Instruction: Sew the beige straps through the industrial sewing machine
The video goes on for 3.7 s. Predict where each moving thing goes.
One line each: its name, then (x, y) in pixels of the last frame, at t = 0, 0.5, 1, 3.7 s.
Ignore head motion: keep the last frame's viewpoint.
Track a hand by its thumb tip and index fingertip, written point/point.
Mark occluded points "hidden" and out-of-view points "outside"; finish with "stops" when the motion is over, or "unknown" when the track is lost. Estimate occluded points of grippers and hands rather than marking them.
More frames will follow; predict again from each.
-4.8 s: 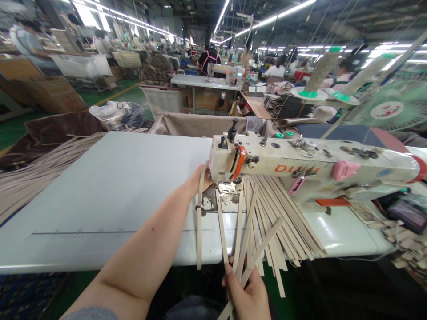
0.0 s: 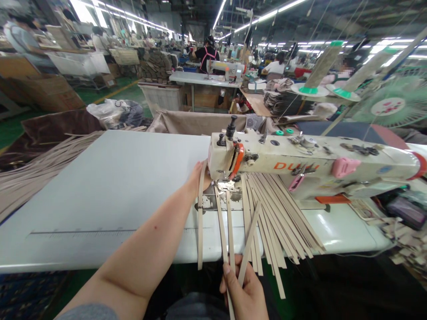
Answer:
bunch of beige straps: (240, 253) (240, 254) (262, 235) (254, 206)
single beige strap: (222, 233) (222, 233) (218, 218) hidden
right hand: (226, 258)/(224, 261) (227, 261)/(224, 263) (252, 243)/(248, 237) (260, 222)/(257, 221)

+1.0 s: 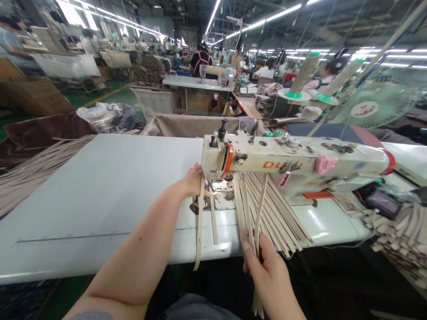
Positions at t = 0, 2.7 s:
bunch of beige straps: (254, 231) (247, 205)
right hand: (245, 239)/(242, 234) (253, 219)/(250, 219)

